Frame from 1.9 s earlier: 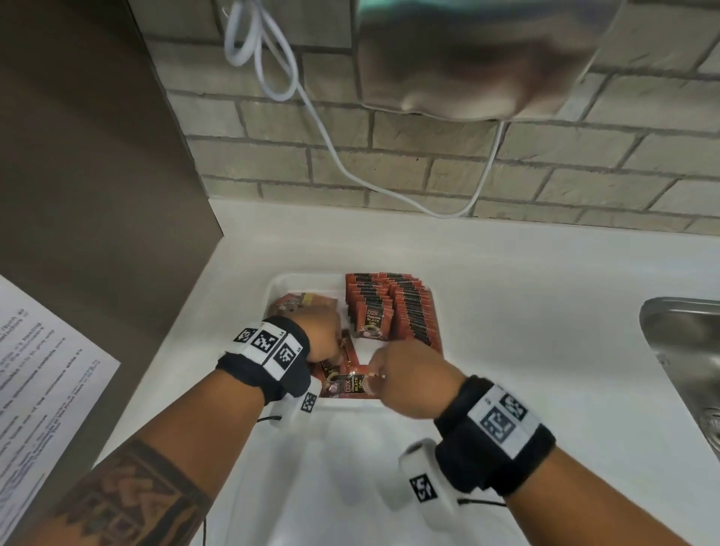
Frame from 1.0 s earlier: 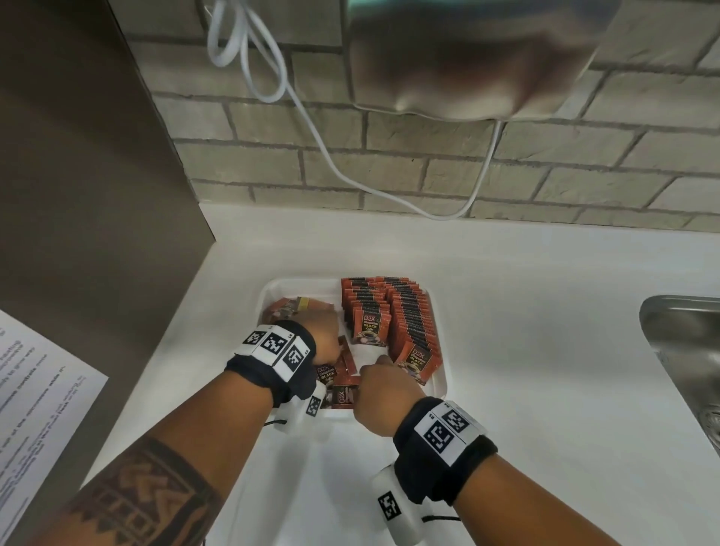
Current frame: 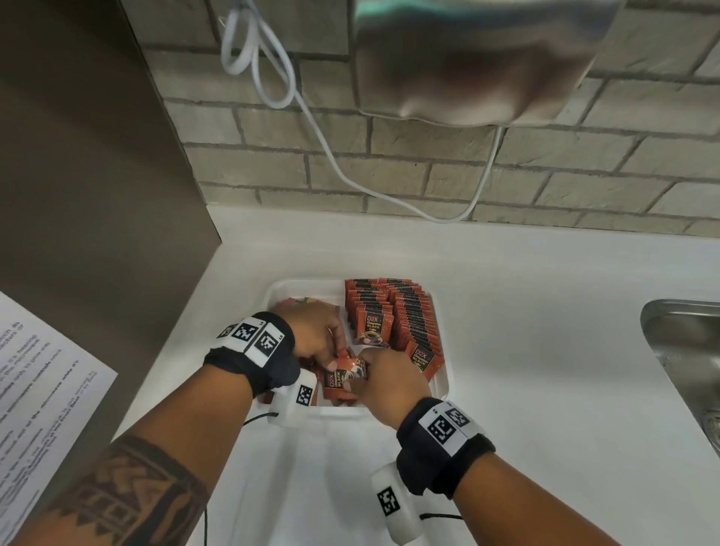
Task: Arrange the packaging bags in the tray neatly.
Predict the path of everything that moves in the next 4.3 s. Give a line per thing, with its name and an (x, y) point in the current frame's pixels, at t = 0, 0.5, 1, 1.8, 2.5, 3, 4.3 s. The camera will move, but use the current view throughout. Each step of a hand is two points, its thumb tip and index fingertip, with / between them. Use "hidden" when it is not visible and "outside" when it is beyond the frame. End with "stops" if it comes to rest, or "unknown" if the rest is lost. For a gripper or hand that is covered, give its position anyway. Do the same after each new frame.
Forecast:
bunch of orange coffee sachets: (347, 374) (360, 367) (385, 369) (371, 329) (284, 348) (237, 305) (223, 308)
orange coffee sachet: hidden hidden hidden hidden (316, 313) (316, 313) (287, 319)
left hand: (337, 371)/(343, 354) (311, 347)/(320, 347) (328, 357)/(323, 329) (307, 260)/(314, 275) (295, 340)/(309, 335) (246, 302)/(251, 281) (243, 299)/(246, 273)
right hand: (348, 376)/(354, 373) (370, 366)/(363, 360) (389, 366)/(389, 360) (380, 332)/(376, 328) (278, 356)/(291, 335) (294, 328)/(315, 317) (307, 317)/(303, 315)

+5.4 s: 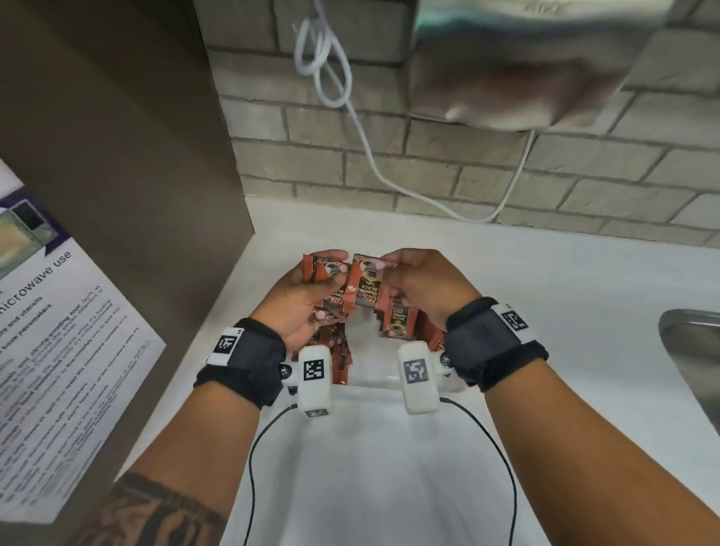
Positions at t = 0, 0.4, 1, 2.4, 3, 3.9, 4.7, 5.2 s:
bunch of orange coffee sachets: (327, 284) (361, 284) (365, 287) (357, 286) (366, 277) (381, 287) (413, 297) (407, 296)
orange coffee sachet: (369, 281) (408, 289) (428, 286) (409, 282) (408, 274) (410, 289) hidden hidden
left hand: (346, 280)/(347, 261) (381, 281)/(379, 259) (388, 290)/(381, 262) (366, 261)/(375, 262) (372, 264)/(377, 256) (390, 270)/(391, 262) (423, 337)/(449, 250) (406, 311)/(430, 258)
right hand: (378, 272)/(375, 271) (417, 292)/(420, 271) (426, 279)/(422, 269) (406, 302)/(389, 257) (391, 290)/(400, 259) (394, 312)/(381, 287) (389, 285)/(379, 273) (395, 285)/(391, 281)

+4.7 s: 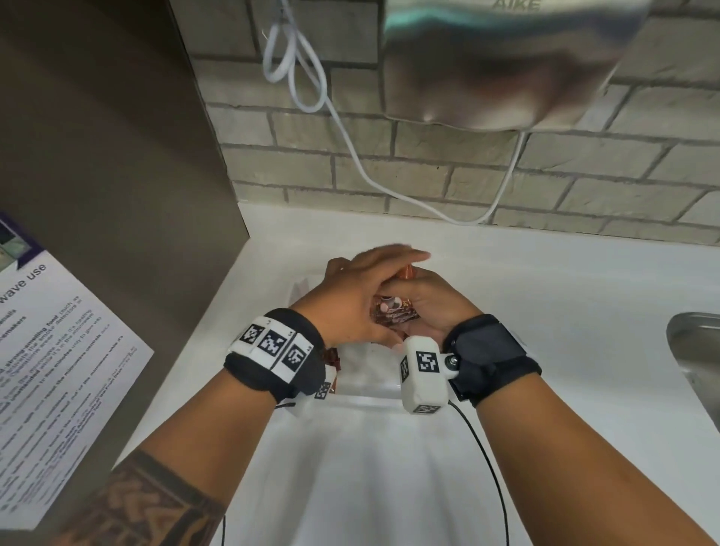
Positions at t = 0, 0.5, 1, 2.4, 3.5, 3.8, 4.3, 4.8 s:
bunch of orange coffee sachets: (393, 304) (387, 303) (376, 279) (332, 324) (365, 357) (365, 357) (361, 320) (348, 336)
left hand: (402, 345)/(427, 256) (387, 318)/(411, 264) (400, 266)/(405, 252) (349, 335)/(347, 335) (389, 354)/(379, 359) (390, 354)/(382, 356) (383, 328)/(385, 317) (360, 351)/(355, 350)
right hand: (368, 292)/(360, 280) (374, 292)/(369, 288) (375, 289)/(362, 272) (410, 302)/(402, 308) (396, 314)/(393, 310) (394, 315)/(392, 308) (377, 311)/(380, 302) (400, 309)/(394, 315)

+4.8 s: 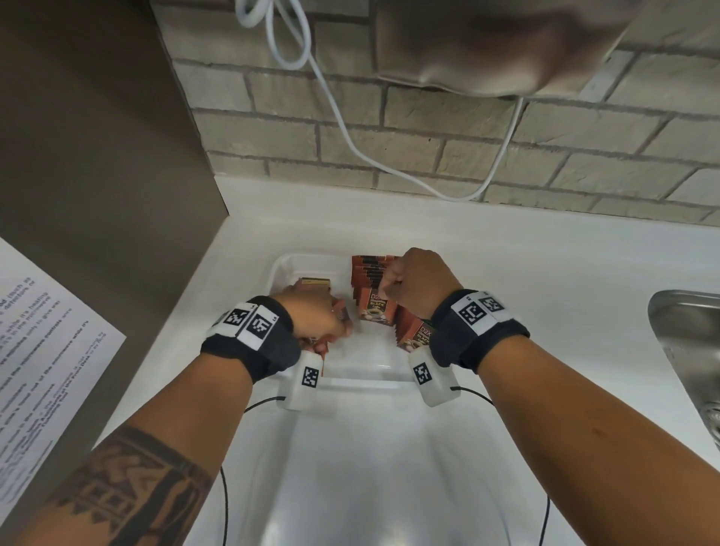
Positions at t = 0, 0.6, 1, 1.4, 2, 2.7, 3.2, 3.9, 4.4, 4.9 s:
bunch of orange coffee sachets: (336, 317) (355, 342) (355, 342) (354, 310) (332, 306) (352, 346) (350, 346) (351, 302) (331, 301) (353, 354)
left hand: (349, 332)/(344, 332) (376, 339)/(372, 332) (377, 340)/(374, 334) (366, 332)/(370, 325) (360, 322)/(339, 324) (379, 341)/(373, 337) (376, 343)/(371, 342) (370, 321)/(378, 302) (354, 333)/(345, 321) (380, 351)/(371, 353)
right hand: (390, 289)/(384, 295) (388, 287)/(384, 290) (385, 296)/(379, 296) (382, 289)/(379, 288) (394, 284)/(384, 291) (388, 296)/(386, 302) (392, 292)/(383, 303) (370, 287)/(371, 286) (394, 283)/(385, 289) (392, 292)/(388, 299)

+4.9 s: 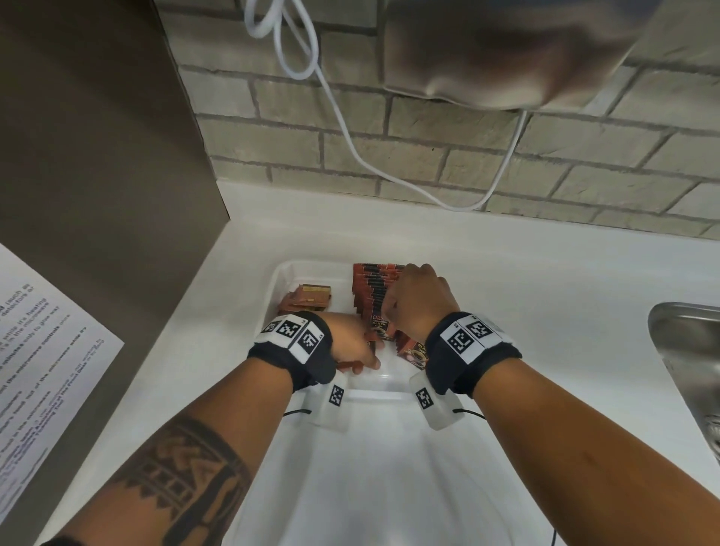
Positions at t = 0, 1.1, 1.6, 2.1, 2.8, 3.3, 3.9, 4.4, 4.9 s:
bunch of orange coffee sachets: (353, 364) (355, 360) (356, 360) (365, 336) (351, 305) (365, 346) (361, 359) (362, 358) (374, 319)
orange coffee sachet: hidden hidden hidden hidden (373, 305) (379, 331) (381, 328) (384, 329) hidden
left hand: (381, 361)/(372, 362) (382, 359)/(369, 362) (383, 358)/(373, 359) (358, 356)/(371, 349) (379, 336)/(376, 314) (377, 362)/(374, 353) (384, 353)/(374, 356) (383, 359)/(378, 359) (369, 348)/(385, 330)
right hand: (394, 301)/(390, 308) (394, 308)/(383, 310) (396, 316)/(381, 314) (390, 310)/(381, 316) (392, 282)/(383, 288) (392, 309)/(387, 312) (391, 312)/(382, 320) (389, 319)/(381, 312) (378, 301)/(381, 298)

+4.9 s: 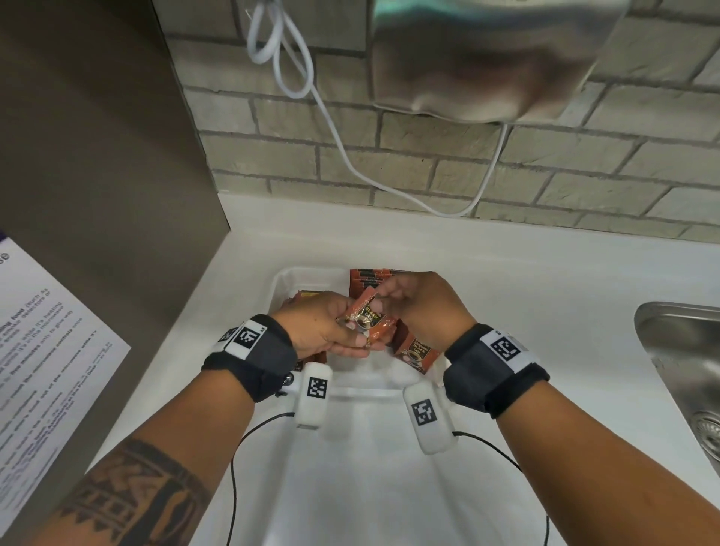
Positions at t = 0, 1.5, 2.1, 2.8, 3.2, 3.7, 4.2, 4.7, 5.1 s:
bunch of orange and yellow sachets: (306, 296) (306, 296) (306, 296) (313, 299) (305, 288) (294, 273) (283, 258) (286, 279) (304, 302)
left hand: (365, 346)/(380, 329) (369, 358)/(376, 350) (368, 358)/(375, 355) (306, 309)/(317, 278) (322, 317)/(312, 302) (302, 302)/(301, 298) (292, 273)/(280, 272) (285, 278)/(292, 273) (313, 297)/(320, 299)
right hand: (373, 302)/(376, 299) (383, 319)/(378, 317) (393, 307)/(385, 309) (322, 364)/(332, 344) (311, 364)/(332, 354) (312, 362)/(329, 353) (313, 355)/(323, 339) (316, 291)/(330, 288) (314, 303)/(318, 290)

